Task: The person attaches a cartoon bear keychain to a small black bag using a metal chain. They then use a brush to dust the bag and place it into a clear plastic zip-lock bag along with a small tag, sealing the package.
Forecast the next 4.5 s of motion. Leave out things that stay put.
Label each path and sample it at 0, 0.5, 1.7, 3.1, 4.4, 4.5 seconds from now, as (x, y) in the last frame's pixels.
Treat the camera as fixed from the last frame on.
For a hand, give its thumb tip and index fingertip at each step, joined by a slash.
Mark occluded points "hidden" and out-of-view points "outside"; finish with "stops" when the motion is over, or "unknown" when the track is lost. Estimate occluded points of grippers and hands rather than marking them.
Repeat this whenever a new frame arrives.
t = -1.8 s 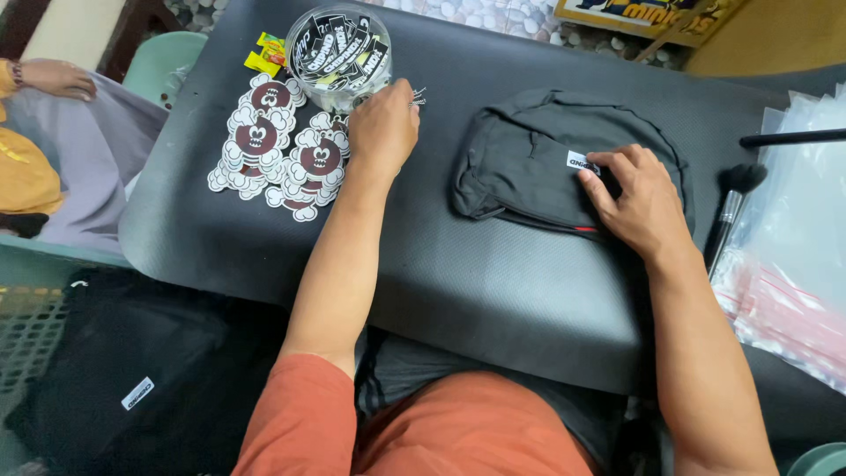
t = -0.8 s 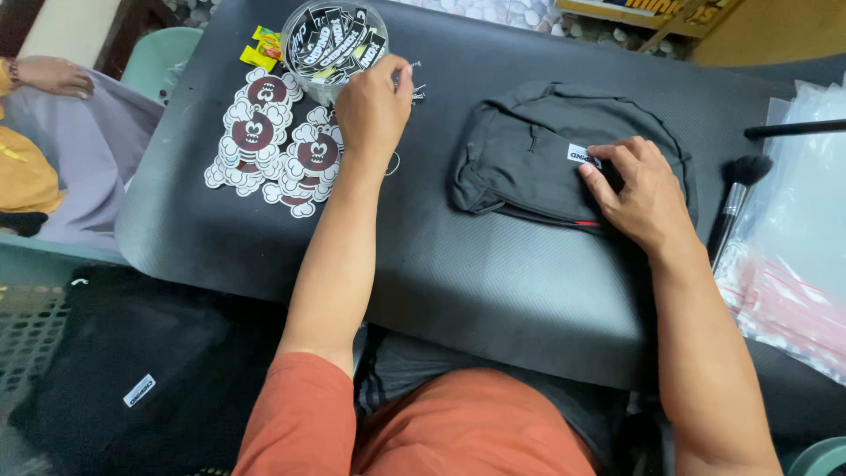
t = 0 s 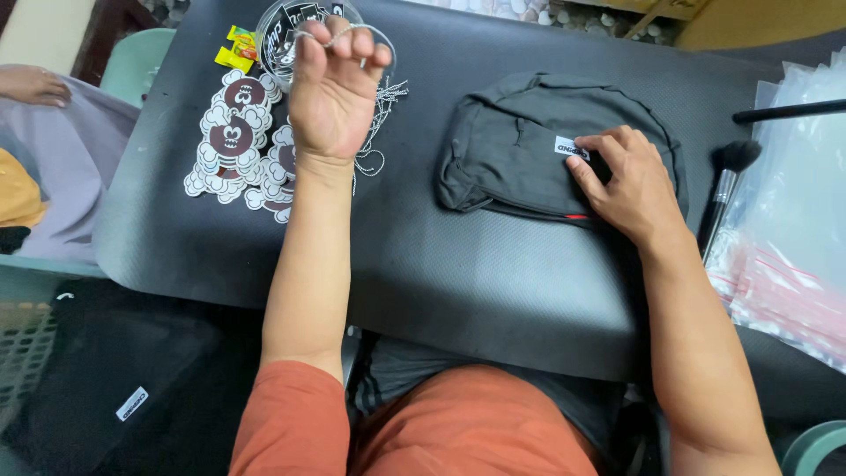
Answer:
black-and-white tag string: (354, 32) (517, 133) (565, 154) (562, 152) stops
left hand: (312, 44)/(325, 42) (507, 140)/(516, 135) (468, 168)/(455, 167) (446, 166)/(438, 165) (470, 154)/(463, 154) (470, 149)/(464, 149)
right hand: (571, 164)/(578, 143) (521, 167)/(527, 131) (487, 196)/(490, 175) (493, 183)/(496, 175) (472, 202)/(474, 197) (475, 198)/(474, 188)

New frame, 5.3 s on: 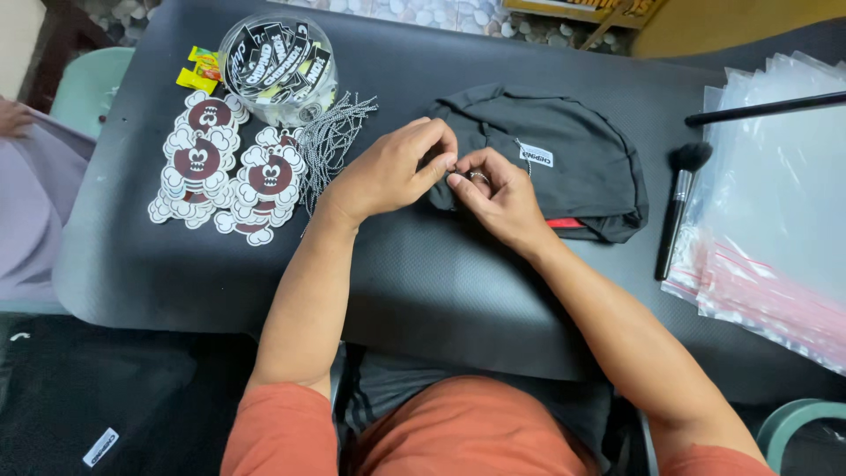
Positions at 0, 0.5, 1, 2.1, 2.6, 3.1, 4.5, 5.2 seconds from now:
black-and-white tag string: (484, 172) (480, 175) (483, 174) (505, 161) (512, 160) (514, 154) (496, 155) (484, 146)
small black bag: (534, 163) (535, 162) (538, 163) (545, 160) (554, 158) (563, 157) stops
left hand: (453, 158)/(446, 157) (446, 174)/(444, 168) (449, 161)/(449, 159) (456, 161)/(456, 156) (456, 165)/(456, 166) (467, 162)/(462, 164) (459, 166)/(463, 158) (471, 146)/(474, 144)
right hand: (452, 181)/(454, 171) (453, 180)/(452, 179) (458, 181)/(456, 174) (453, 180)/(462, 170) (455, 178)/(462, 168) (465, 170)/(476, 162) (499, 169)/(476, 147) (496, 154)/(498, 149)

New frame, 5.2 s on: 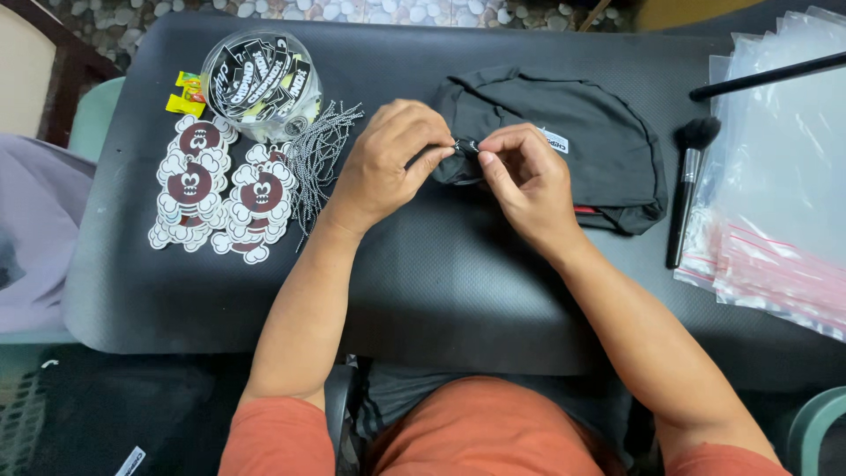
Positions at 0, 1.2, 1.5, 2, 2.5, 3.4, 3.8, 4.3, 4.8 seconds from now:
black-and-white tag string: (468, 145) (465, 151) (470, 152) (485, 156) (474, 158) (458, 199) (450, 193) (448, 195) (444, 197)
left hand: (454, 147)/(456, 145) (461, 151)/(462, 154) (461, 152)/(465, 156) (465, 161)/(458, 162) (458, 169)/(452, 170) (438, 213)/(439, 201) (451, 178)/(455, 178) (447, 158)/(448, 153) (438, 139)/(428, 134)
right hand: (483, 152)/(485, 146) (472, 156)/(492, 156) (471, 156)/(489, 157) (469, 158)/(478, 143) (467, 160)/(473, 158) (469, 169)/(470, 175) (483, 173)/(474, 158) (483, 188)/(474, 176) (482, 173)/(476, 164)

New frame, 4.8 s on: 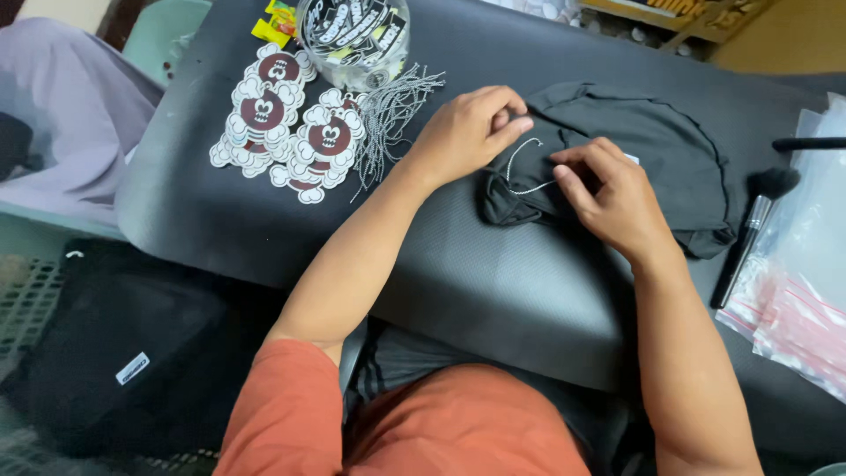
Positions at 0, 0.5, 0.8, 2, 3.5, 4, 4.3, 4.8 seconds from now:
brown-and-white cartoon tag: (262, 108) (262, 108) (262, 108) (263, 123) (588, 123) (582, 117) (576, 119) (580, 126)
left hand: (527, 126)/(517, 118) (372, 151)/(345, 107) (350, 161)/(315, 112) (352, 143)/(308, 82) (533, 157)/(535, 136) (543, 140)/(532, 137) (540, 142)/(541, 127) (545, 142)/(550, 130)
right hand: (559, 170)/(553, 160) (574, 161)/(574, 147) (567, 162)/(570, 148) (563, 167)/(566, 155) (611, 135)/(610, 126) (593, 142)/(600, 117) stops

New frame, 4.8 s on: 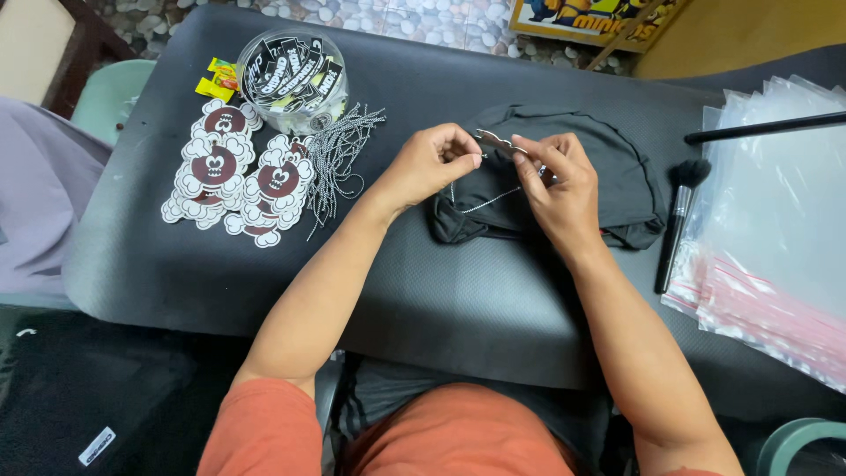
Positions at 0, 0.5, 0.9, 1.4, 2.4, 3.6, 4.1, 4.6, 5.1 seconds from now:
left hand: (477, 162)/(481, 151) (480, 158)/(482, 154) (479, 153)/(483, 150) (482, 153)/(482, 151) (489, 147)/(483, 155) (487, 147)/(488, 151) (487, 157)/(482, 167) stops
right hand: (516, 155)/(514, 136) (513, 156)/(512, 141) (511, 158)/(509, 143) (509, 159)/(507, 145) (505, 164)/(498, 148) (510, 162)/(498, 148) (495, 166)/(493, 148) (492, 163)/(495, 161) (499, 161)/(504, 164)

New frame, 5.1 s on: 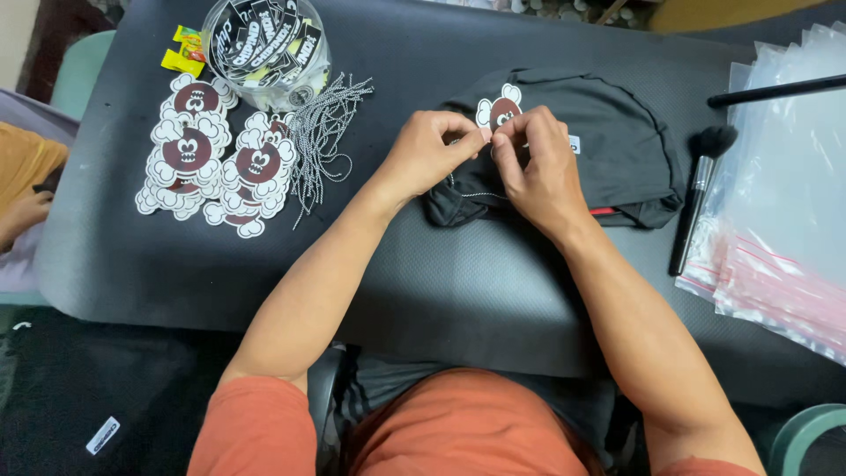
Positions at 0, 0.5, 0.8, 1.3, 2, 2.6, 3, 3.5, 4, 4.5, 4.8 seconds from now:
black-and-white tag string: (459, 189) (473, 193) (469, 194) (463, 181) (499, 141) (506, 137) stops
brown-and-white cartoon tag: (502, 115) (492, 139) (496, 142) (490, 145) (484, 159) (485, 159) (484, 159) (485, 160) (486, 162) (483, 165) (480, 167)
left hand: (488, 136)/(486, 144) (501, 150)/(499, 133) (488, 144)/(486, 145) (484, 135)/(484, 133) (500, 147)/(503, 141) (496, 149)/(501, 147) (496, 151)/(501, 152) (498, 156)/(501, 154) (500, 159)/(502, 146) (488, 162)/(488, 161) (487, 167)/(488, 156)
right hand: (499, 135)/(505, 139) (520, 122)/(522, 129) (504, 159)/(520, 152) (505, 176)/(500, 171) (519, 139)/(527, 109) (524, 137)/(532, 100) (519, 134)/(524, 107) (512, 139)/(511, 118) (519, 136)/(522, 125) stops

